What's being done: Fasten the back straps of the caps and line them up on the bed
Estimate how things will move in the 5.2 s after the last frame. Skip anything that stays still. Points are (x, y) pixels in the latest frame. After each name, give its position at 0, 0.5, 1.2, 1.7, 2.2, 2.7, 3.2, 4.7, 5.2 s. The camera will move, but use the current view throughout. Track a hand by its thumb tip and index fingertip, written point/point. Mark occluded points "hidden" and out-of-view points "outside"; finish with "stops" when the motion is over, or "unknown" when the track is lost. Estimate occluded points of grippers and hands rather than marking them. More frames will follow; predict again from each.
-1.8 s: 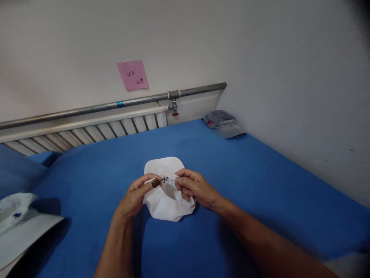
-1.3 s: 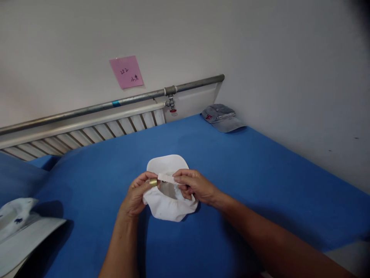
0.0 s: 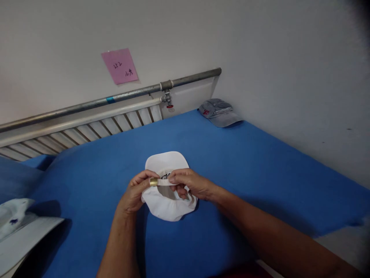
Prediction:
left hand: (155, 178)/(157, 177) (158, 181)/(159, 179) (159, 181)/(160, 180) (160, 180)/(160, 178) (160, 180)/(161, 179) (161, 180)/(160, 178) (163, 183)/(162, 179) (159, 190)/(160, 193) (165, 197)/(165, 197)
right hand: (170, 181)/(170, 183) (169, 184)/(170, 185) (167, 187)/(170, 186) (167, 184)/(172, 186) (165, 185)/(170, 186) (164, 185)/(168, 185) (167, 184)/(169, 179) (165, 189)/(167, 186) (165, 193)/(169, 195)

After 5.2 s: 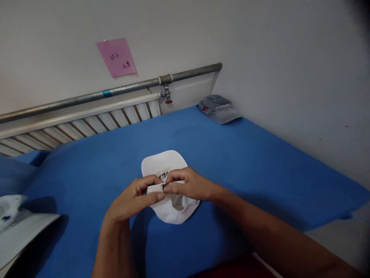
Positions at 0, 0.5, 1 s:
left hand: (164, 193)/(164, 193) (163, 185)/(161, 190) (157, 187)/(154, 190)
right hand: (164, 189)/(168, 191) (163, 183)/(170, 189) (180, 181)/(177, 175)

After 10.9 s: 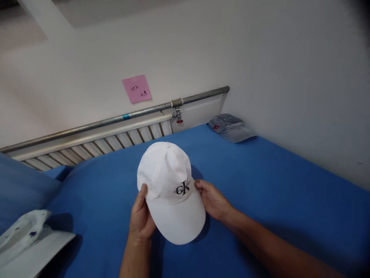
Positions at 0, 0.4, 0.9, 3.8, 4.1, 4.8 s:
white CK logo cap: (171, 191) (157, 190) (152, 188) (205, 133) stops
left hand: (148, 186)/(156, 176) (131, 183)/(146, 174) (127, 182)/(140, 170) unknown
right hand: (194, 184)/(198, 186) (189, 194)/(187, 191) (184, 199)/(180, 195) (213, 149)/(208, 148) (214, 151)/(208, 150) (197, 180)/(194, 180)

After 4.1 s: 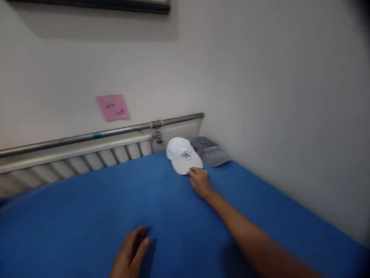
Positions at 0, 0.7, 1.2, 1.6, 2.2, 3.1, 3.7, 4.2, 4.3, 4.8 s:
white cap with small navy emblem: outside outside outside outside (140, 267) (151, 235) (153, 240) (150, 251) (149, 249) (151, 246)
left hand: (152, 238)/(149, 228) outside outside outside (76, 271)/(84, 265) (138, 263)/(143, 277) outside/(140, 277) outside/(154, 275) outside outside/(146, 274)
right hand: (193, 177)/(188, 174) (175, 215)/(172, 213) (178, 219)/(174, 219) (177, 221)/(174, 223) (185, 215)/(175, 206) (183, 225)/(179, 231) (186, 229)/(183, 238) outside/(142, 271) outside (156, 261)/(156, 261)

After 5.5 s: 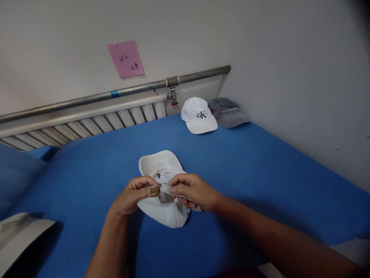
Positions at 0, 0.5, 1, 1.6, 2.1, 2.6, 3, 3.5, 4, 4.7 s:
left hand: (156, 189)/(157, 189) (160, 190)/(159, 189) (162, 191)/(161, 188) (163, 189)/(162, 187) (163, 188)/(162, 186) (163, 186)/(164, 186) (161, 184)/(161, 184) (160, 190)/(162, 187) (161, 198)/(163, 198) (166, 200)/(166, 201)
right hand: (170, 190)/(170, 188) (167, 193)/(169, 191) (168, 196)/(169, 195) (169, 193)/(170, 193) (168, 194)/(170, 193) (167, 194)/(169, 193) (173, 200)/(171, 189) (174, 201)/(173, 189) (176, 199)/(174, 191) (178, 204)/(174, 193)

